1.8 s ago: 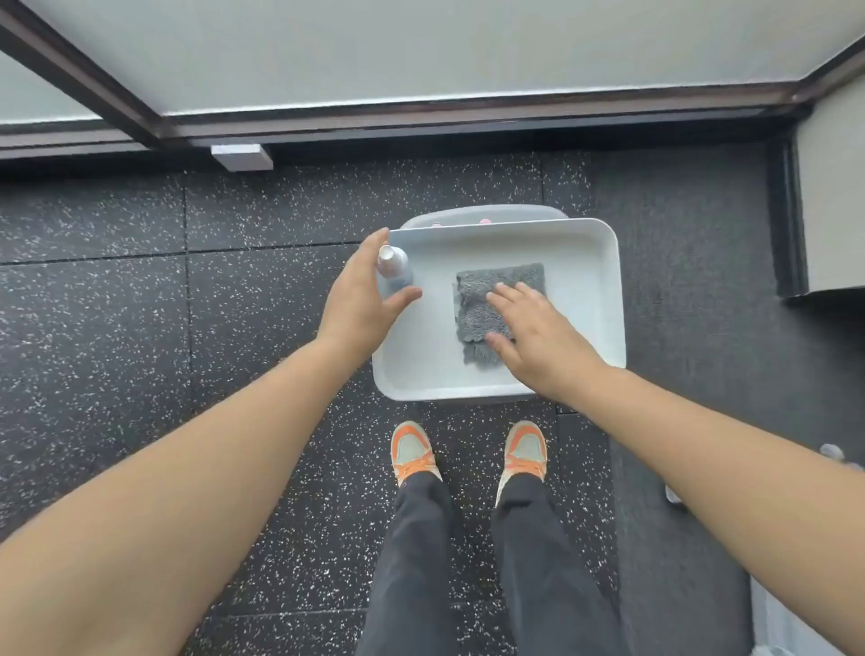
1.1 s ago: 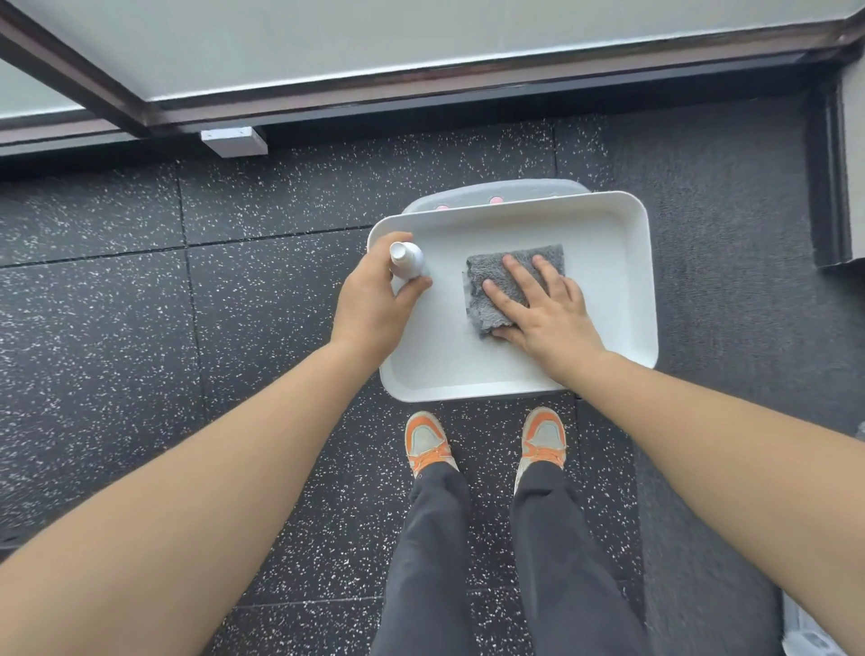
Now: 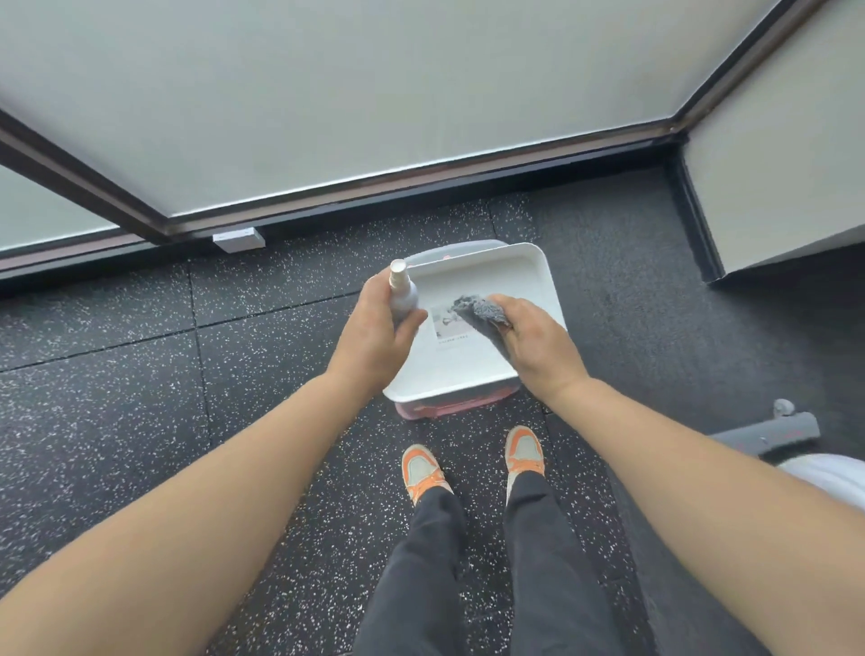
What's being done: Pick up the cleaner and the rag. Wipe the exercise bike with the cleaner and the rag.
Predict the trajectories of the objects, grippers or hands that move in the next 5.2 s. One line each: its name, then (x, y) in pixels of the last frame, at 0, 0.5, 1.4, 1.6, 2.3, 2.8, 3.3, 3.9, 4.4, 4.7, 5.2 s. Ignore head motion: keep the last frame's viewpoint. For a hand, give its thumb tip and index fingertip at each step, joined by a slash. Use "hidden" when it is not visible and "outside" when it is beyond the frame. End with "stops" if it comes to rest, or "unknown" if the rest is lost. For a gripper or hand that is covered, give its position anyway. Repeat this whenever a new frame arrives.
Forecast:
small white spray bottle: (403, 293) (540, 337) outside hidden hidden hidden hidden hidden hidden hidden hidden
gray cleaning rag: (484, 318) (629, 394) outside outside hidden hidden hidden hidden hidden hidden hidden
left hand: (421, 309)/(405, 276) (555, 371)/(545, 297) unknown
right hand: (501, 321)/(491, 300) (638, 395)/(635, 370) outside outside unknown

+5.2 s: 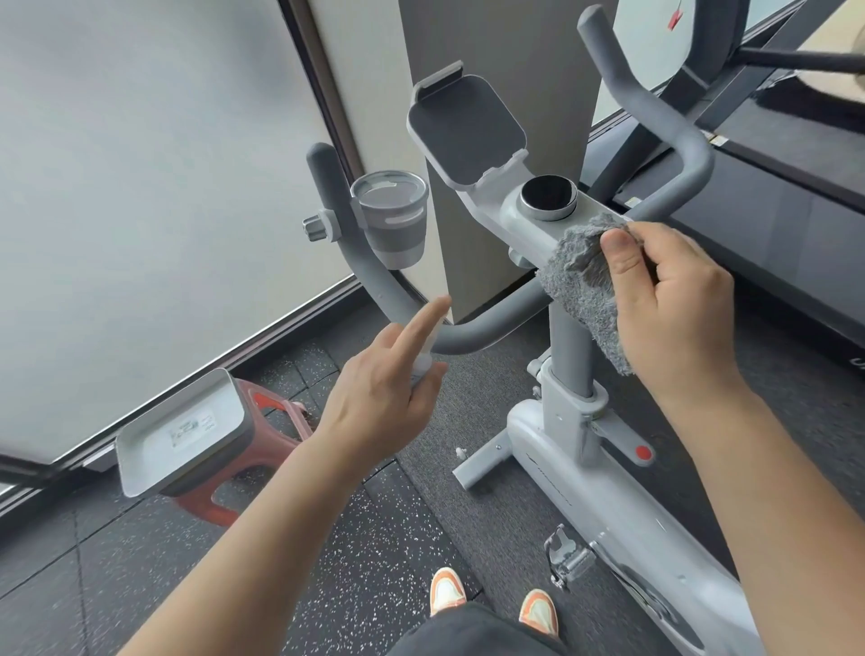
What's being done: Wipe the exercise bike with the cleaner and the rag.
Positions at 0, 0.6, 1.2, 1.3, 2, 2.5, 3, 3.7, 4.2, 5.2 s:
small white spray bottle: (423, 358) (457, 330) (432, 324) (427, 325) (398, 329) (379, 325) (351, 332) (335, 333) (295, 331) (323, 329)
gray cleaning rag: (587, 281) (612, 276) (601, 270) (601, 266) (511, 287) (476, 316) (477, 313) (454, 326) (445, 309) (460, 322)
left hand: (442, 366)/(445, 297) (473, 342)/(475, 281) (452, 336)/(446, 272) (448, 338)/(440, 275) (421, 341)/(408, 281) (404, 336)/(389, 277) (379, 340)/(363, 282) (362, 342)/(350, 285) (321, 339)/(303, 280) (351, 337)/(337, 277)
right hand: (621, 228)/(607, 240) (652, 222)/(636, 238) (638, 219)/(625, 232) (640, 216)/(627, 231) (494, 300)/(505, 273) (446, 341)/(446, 304) (429, 331)/(431, 311) (372, 325)/(398, 291) (360, 280)/(385, 234) (362, 300)/(359, 242)

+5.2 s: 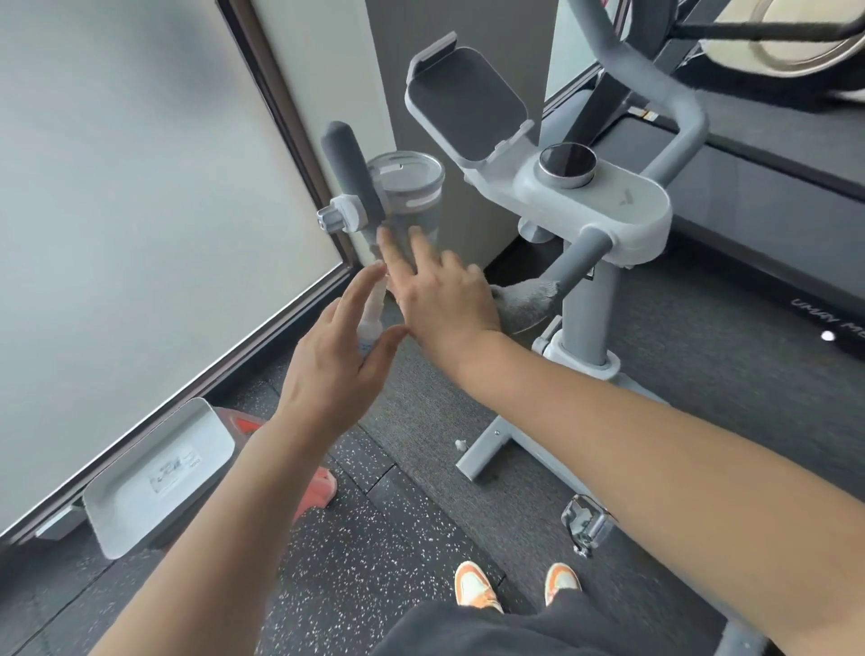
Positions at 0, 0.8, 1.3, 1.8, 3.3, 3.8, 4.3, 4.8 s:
small white spray bottle: (372, 325) (412, 295) (462, 275) (572, 204) (691, 129) (715, 96) (718, 87) (686, 110)
gray cleaning rag: (507, 300) (541, 263) (539, 270) (574, 247) (814, 103) (825, 95) (820, 85) (728, 92)
left hand: (404, 329)/(381, 265) (438, 312)/(423, 243) (488, 284)/(470, 213) (596, 215)/(576, 140) (707, 137)/(702, 79) (730, 103)/(730, 50) (734, 94)/(736, 36) (703, 116)/(700, 48)
right hand: (397, 290)/(389, 227) (538, 282)/(530, 266) (522, 294)/(509, 289) (570, 289)/(549, 286) (829, 110)/(823, 96) (840, 101)/(836, 85) (836, 93)/(829, 78) (744, 98)/(734, 90)

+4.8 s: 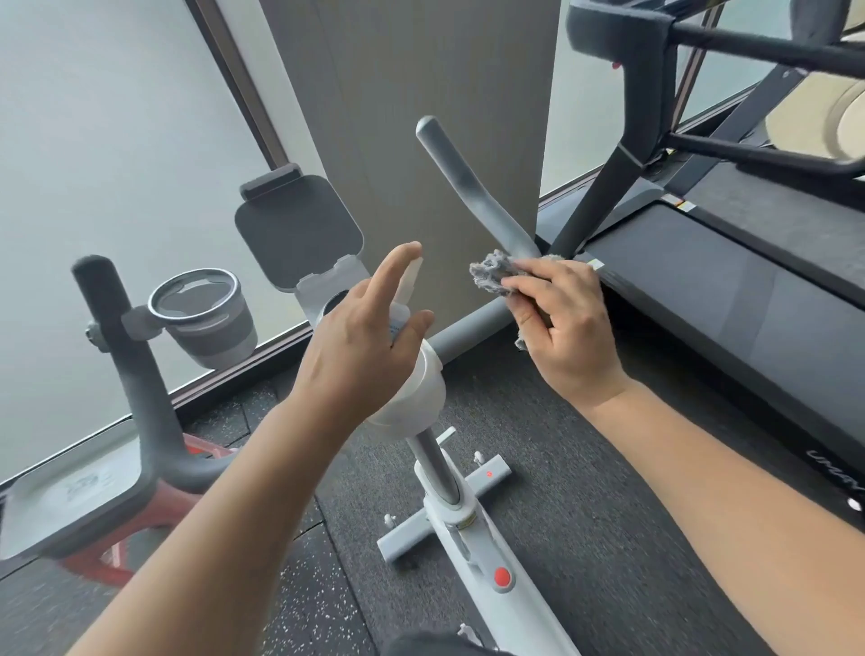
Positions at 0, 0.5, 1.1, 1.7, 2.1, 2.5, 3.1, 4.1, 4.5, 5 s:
small white spray bottle: (401, 304) (369, 318) (404, 315) (410, 307) (396, 294) (376, 283) (386, 319) (389, 353) (384, 365) (373, 408)
gray cleaning rag: (500, 277) (463, 315) (466, 311) (501, 266) (488, 226) (460, 198) (490, 228) (476, 326) (465, 325) (450, 382)
left hand: (427, 311)/(416, 244) (397, 323)/(380, 255) (428, 322)/(411, 256) (434, 314)/(417, 248) (422, 299)/(403, 233) (401, 286)/(379, 222) (415, 325)/(393, 260) (419, 359)/(400, 292) (411, 371)/(394, 305) (400, 414)/(387, 345)
right hand: (514, 288)/(510, 276) (447, 334)/(439, 314) (439, 346)/(430, 324) (511, 261)/(519, 227) (491, 223)/(519, 185) (451, 188)/(485, 155) (489, 231)/(521, 192) (513, 332)/(493, 291) (480, 341)/(479, 307) (474, 391)/(469, 355)

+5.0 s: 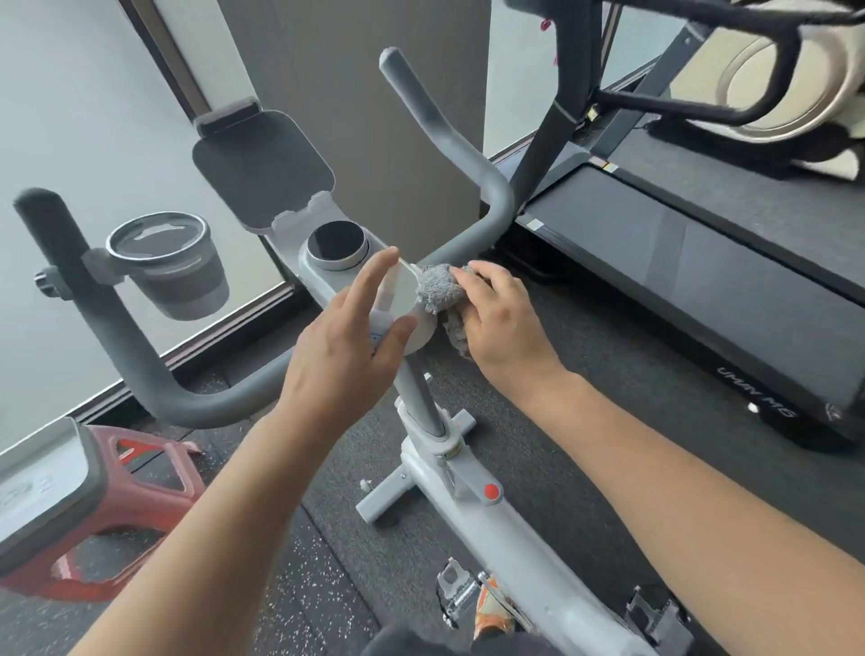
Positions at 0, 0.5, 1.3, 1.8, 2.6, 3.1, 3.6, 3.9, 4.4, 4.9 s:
small white spray bottle: (383, 314) (360, 446) outside outside outside outside outside outside outside outside
gray cleaning rag: (443, 298) (437, 444) outside outside outside outside outside outside outside outside
left hand: (408, 318)/(391, 251) (379, 464)/(382, 390) outside outside outside outside outside outside outside outside
right hand: (467, 301)/(459, 271) (467, 453)/(460, 413) outside outside outside outside outside outside outside outside

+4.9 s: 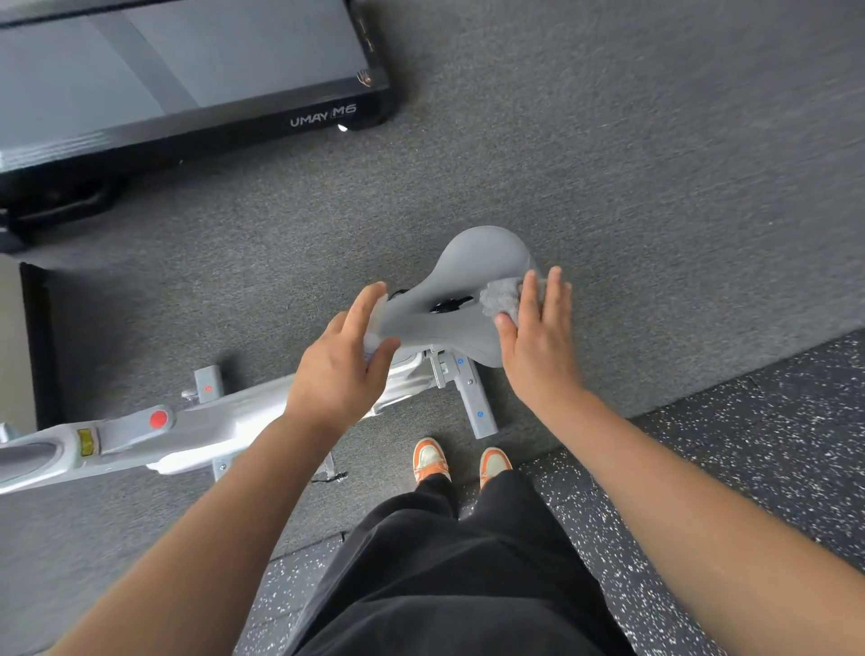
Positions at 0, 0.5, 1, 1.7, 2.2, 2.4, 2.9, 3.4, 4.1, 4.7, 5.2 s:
small white spray bottle: (374, 334) (374, 329) (383, 333) (366, 325) (361, 329) (356, 333) (360, 344) (388, 341) (373, 345) (359, 342) (382, 336)
gray cleaning rag: (508, 299) (458, 299) (477, 287) (461, 242) (467, 237) (417, 289) (457, 293) (463, 294) (508, 309) (415, 309) (515, 311)
left hand: (395, 339)/(381, 285) (395, 333)/(381, 280) (405, 338)/(389, 285) (388, 329)/(369, 274) (384, 329)/(366, 275) (380, 333)/(359, 279) (387, 338)/(372, 286) (406, 342)/(400, 287) (395, 348)/(381, 293) (385, 343)/(365, 284) (407, 340)/(388, 284)
right hand: (500, 319)/(531, 280) (456, 311)/(468, 271) (465, 298)/(489, 263) (446, 226)/(450, 225) (462, 227)/(466, 227) (376, 303)/(376, 298) (463, 312)/(466, 283) (432, 317)/(441, 290) (479, 338)/(488, 302) (403, 342)/(396, 306) (510, 334)/(516, 300)

